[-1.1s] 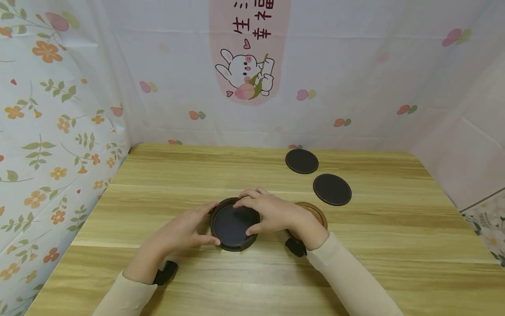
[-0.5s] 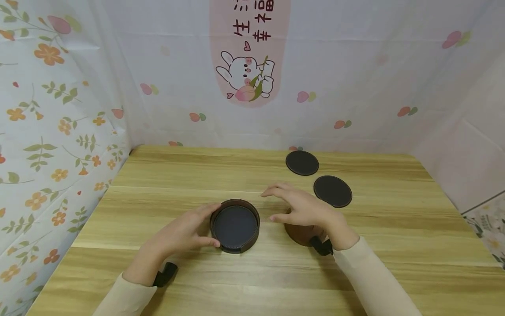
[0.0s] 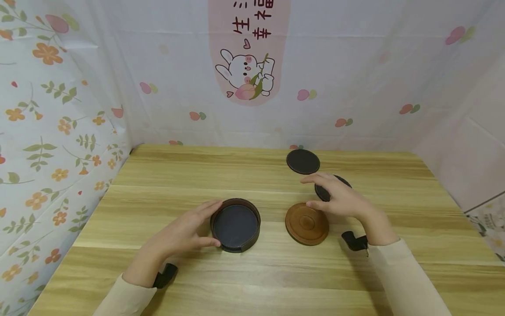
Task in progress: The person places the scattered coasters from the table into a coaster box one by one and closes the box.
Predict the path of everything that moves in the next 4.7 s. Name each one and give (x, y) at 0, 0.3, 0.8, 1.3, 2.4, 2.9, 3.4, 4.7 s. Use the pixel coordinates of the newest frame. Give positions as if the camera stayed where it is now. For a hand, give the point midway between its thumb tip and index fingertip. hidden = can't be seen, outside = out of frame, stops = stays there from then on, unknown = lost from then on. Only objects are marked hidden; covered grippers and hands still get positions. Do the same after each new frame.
right hand: (306, 193) (321, 191) (333, 191) (336, 193) (330, 193) (330, 195) (332, 196) (324, 191)

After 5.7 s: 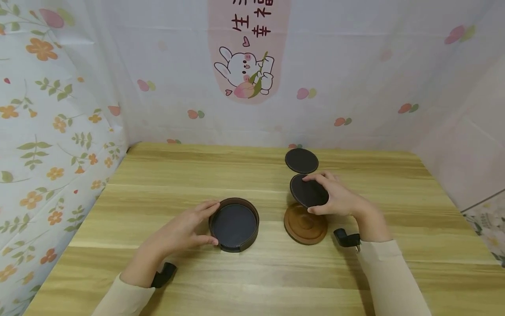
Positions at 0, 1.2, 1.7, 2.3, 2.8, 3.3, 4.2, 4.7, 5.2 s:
round black coaster: (309, 190) (285, 195) (272, 201) (259, 205) (248, 212) (238, 219) (231, 221) stops
right hand: (309, 194) (285, 201) (271, 206) (259, 212) (249, 218) (239, 225) (233, 229) (233, 229) (234, 226)

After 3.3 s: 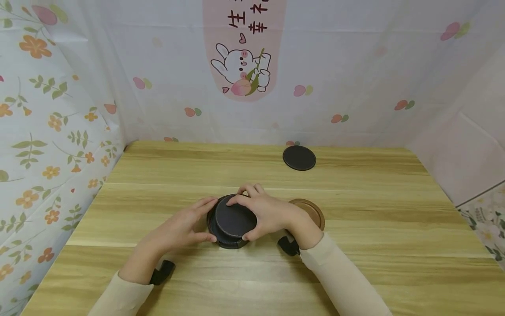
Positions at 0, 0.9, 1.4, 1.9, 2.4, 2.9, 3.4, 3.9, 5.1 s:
right hand: (237, 222) (231, 227) (231, 226) (232, 223) (236, 215) (250, 197) (275, 181) (294, 168) (299, 158)

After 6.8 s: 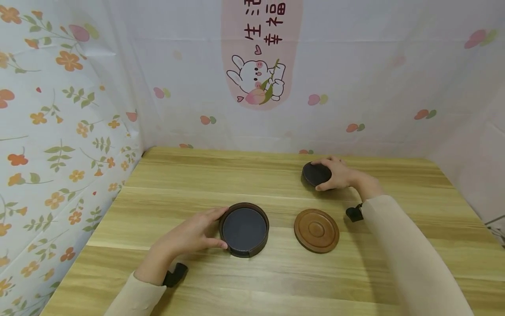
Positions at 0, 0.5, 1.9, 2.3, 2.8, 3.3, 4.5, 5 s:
round black coaster: (317, 175) (324, 173) (306, 191) (296, 198) (281, 206) (262, 213) (242, 226) (241, 226)
right hand: (317, 176) (321, 175) (302, 194) (293, 202) (278, 212) (260, 220) (240, 234) (239, 234)

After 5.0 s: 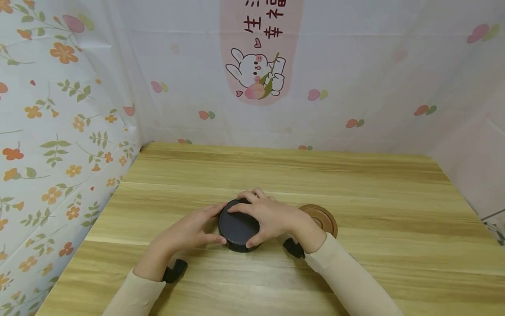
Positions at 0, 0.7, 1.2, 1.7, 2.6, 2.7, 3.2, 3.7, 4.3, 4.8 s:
round brown wooden lid: (320, 220) (320, 220) (320, 220) (320, 220) (312, 227) (312, 227) (314, 227) (311, 223) (296, 222) (279, 223)
right hand: (239, 230) (250, 227) (275, 221) (303, 226) (315, 236) (315, 236) (318, 238) (314, 236) (299, 232) (282, 231)

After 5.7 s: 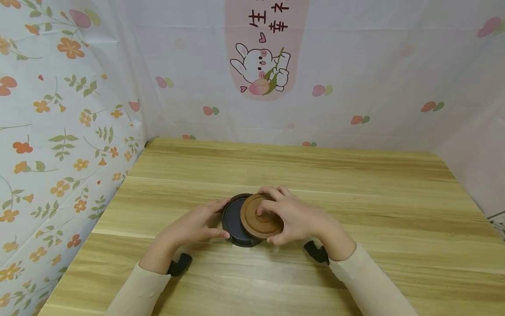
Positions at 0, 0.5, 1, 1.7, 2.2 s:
round brown wooden lid: (262, 216) (252, 217) (245, 217) stops
right hand: (266, 230) (257, 231) (250, 231) stops

